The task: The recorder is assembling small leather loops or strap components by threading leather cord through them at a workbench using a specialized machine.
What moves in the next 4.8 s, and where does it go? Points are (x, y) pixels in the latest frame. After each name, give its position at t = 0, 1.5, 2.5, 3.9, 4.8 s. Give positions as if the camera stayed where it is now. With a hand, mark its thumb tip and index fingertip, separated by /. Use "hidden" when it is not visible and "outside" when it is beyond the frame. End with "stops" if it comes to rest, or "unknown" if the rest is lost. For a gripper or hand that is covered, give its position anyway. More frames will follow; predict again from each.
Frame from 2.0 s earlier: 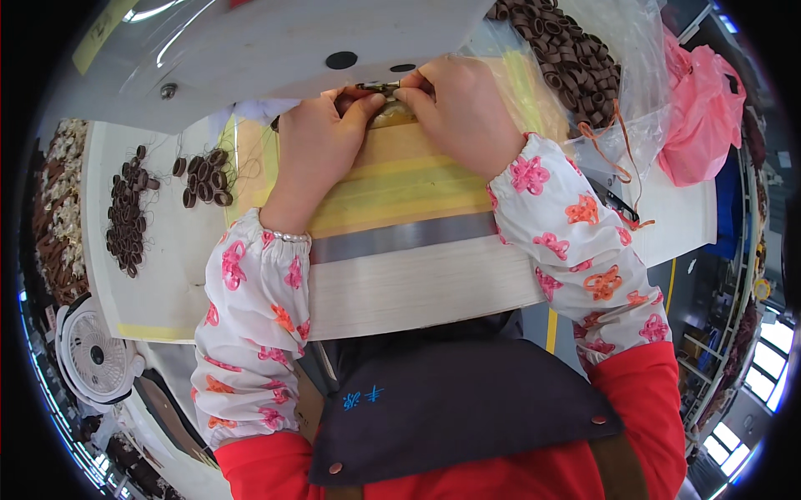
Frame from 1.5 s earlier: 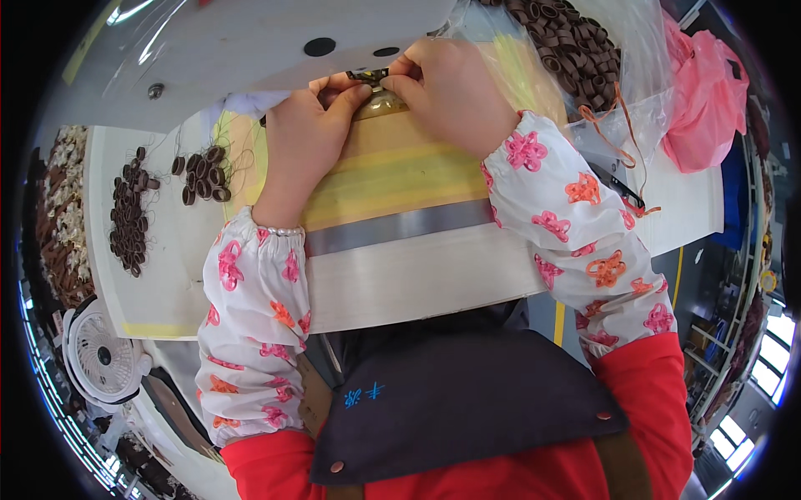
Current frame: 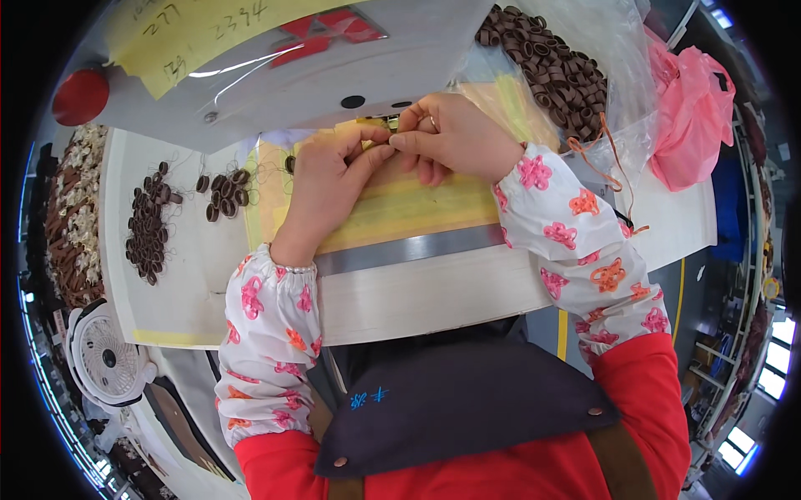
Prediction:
brown leather loop: (290, 164) (290, 164) (252, 165) stops
brown leather loop: (386, 145) (395, 121) (305, 164) stops
brown leather loop: hidden hidden hidden (374, 159) (394, 119)
left hand: (386, 150)/(381, 137) (390, 122)/(365, 148) (271, 173)/(268, 183) (400, 159)/(392, 152) (389, 125)/(375, 125)
right hand: (400, 145)/(407, 139) (408, 122)/(420, 115) (524, 55)/(530, 46) (412, 163)/(401, 148) (414, 119)/(420, 118)

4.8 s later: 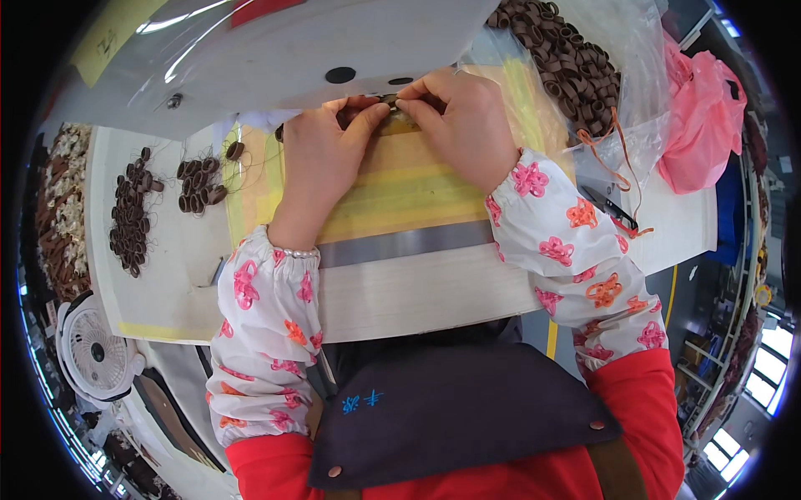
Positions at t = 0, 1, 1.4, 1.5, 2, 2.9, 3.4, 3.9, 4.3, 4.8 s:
brown leather loop: (388, 101) (385, 100) (385, 97) (383, 96) (328, 112) (222, 159) stops
left hand: (382, 107)/(367, 108) (375, 104)/(359, 109) (380, 105)/(362, 106) (372, 106)/(354, 106) (384, 159)/(389, 148) (380, 119)/(365, 118) (378, 109)/(362, 115) stops
right hand: (409, 102)/(416, 101) (404, 99)/(417, 92) (407, 98)/(420, 93) (404, 99)/(420, 94) (397, 153)/(401, 140) (406, 111)/(412, 105) (408, 104)/(416, 100) (406, 105)/(416, 100) (401, 106)/(414, 101) (401, 103)/(410, 96)

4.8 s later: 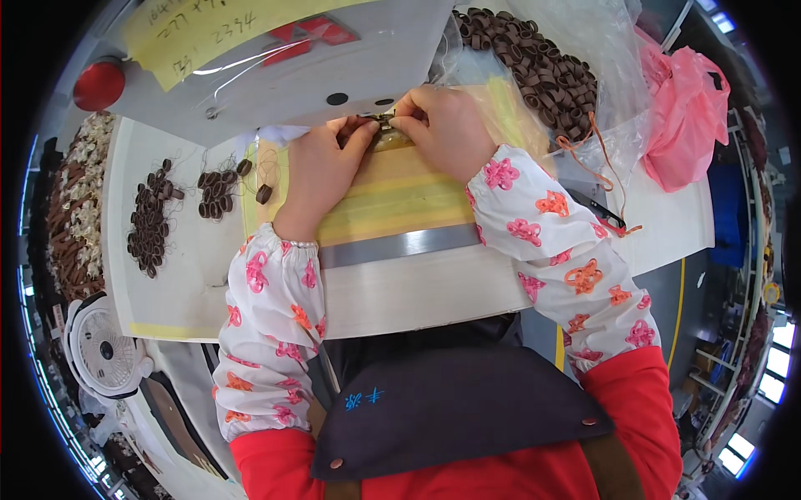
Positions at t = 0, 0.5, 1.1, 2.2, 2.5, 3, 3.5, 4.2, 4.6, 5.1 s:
brown leather loop: (382, 120) (299, 167) (299, 167) (324, 181) (325, 182) (244, 192) stops
brown leather loop: hidden hidden hidden hidden hidden hidden hidden (403, 132) (363, 156) (377, 159)
left hand: (376, 127)/(364, 137) (280, 191)/(280, 187) (283, 193)/(286, 184) (316, 208)/(311, 206) (317, 205)/(311, 205) (240, 186)/(241, 185) (369, 136)/(352, 124) (369, 142)/(376, 145) (395, 158)/(383, 155) (388, 159)/(378, 155)
right hand: (400, 121)/(408, 115) (501, 75)/(507, 68) (471, 136)/(471, 125) outside (564, 479)/(525, 494) (627, 460)/(627, 454) (519, 44)/(518, 39) (418, 135)/(412, 123) (401, 163)/(390, 143) (398, 162)/(394, 150)

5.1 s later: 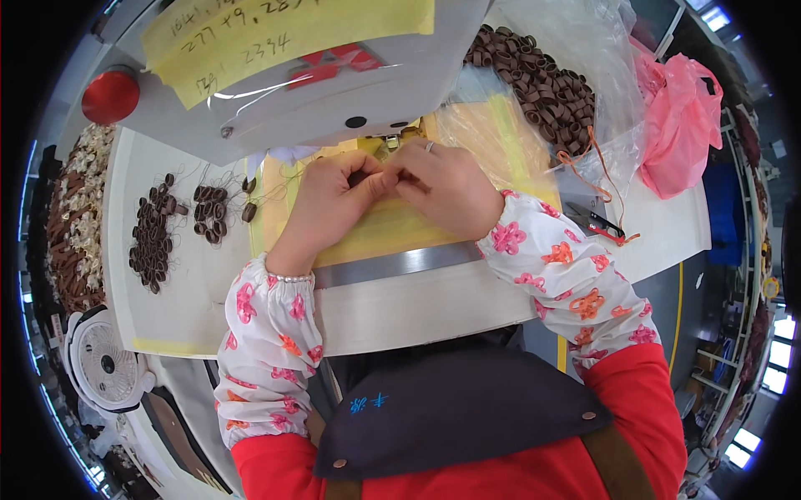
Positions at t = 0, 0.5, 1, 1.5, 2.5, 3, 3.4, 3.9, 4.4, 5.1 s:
brown leather loop: (382, 179) (389, 144) (389, 138) (389, 139) (385, 136) (290, 171) stops
left hand: (391, 179)/(381, 174) (382, 152)/(371, 146) (382, 142)/(369, 148) (382, 145)/(369, 149) (375, 144)/(360, 147) (383, 195)/(395, 182) (382, 171)/(383, 156) (386, 154)/(374, 149) (384, 145)/(370, 157) (384, 144)/(370, 149)
right hand: (401, 182)/(398, 170) (408, 149)/(412, 142) (406, 139)/(410, 133) (409, 138)/(421, 134) (404, 140)/(419, 136) (401, 189)/(405, 183) (412, 173)/(415, 166) (401, 146)/(406, 136) (407, 142)/(413, 137) (406, 142)/(414, 135)

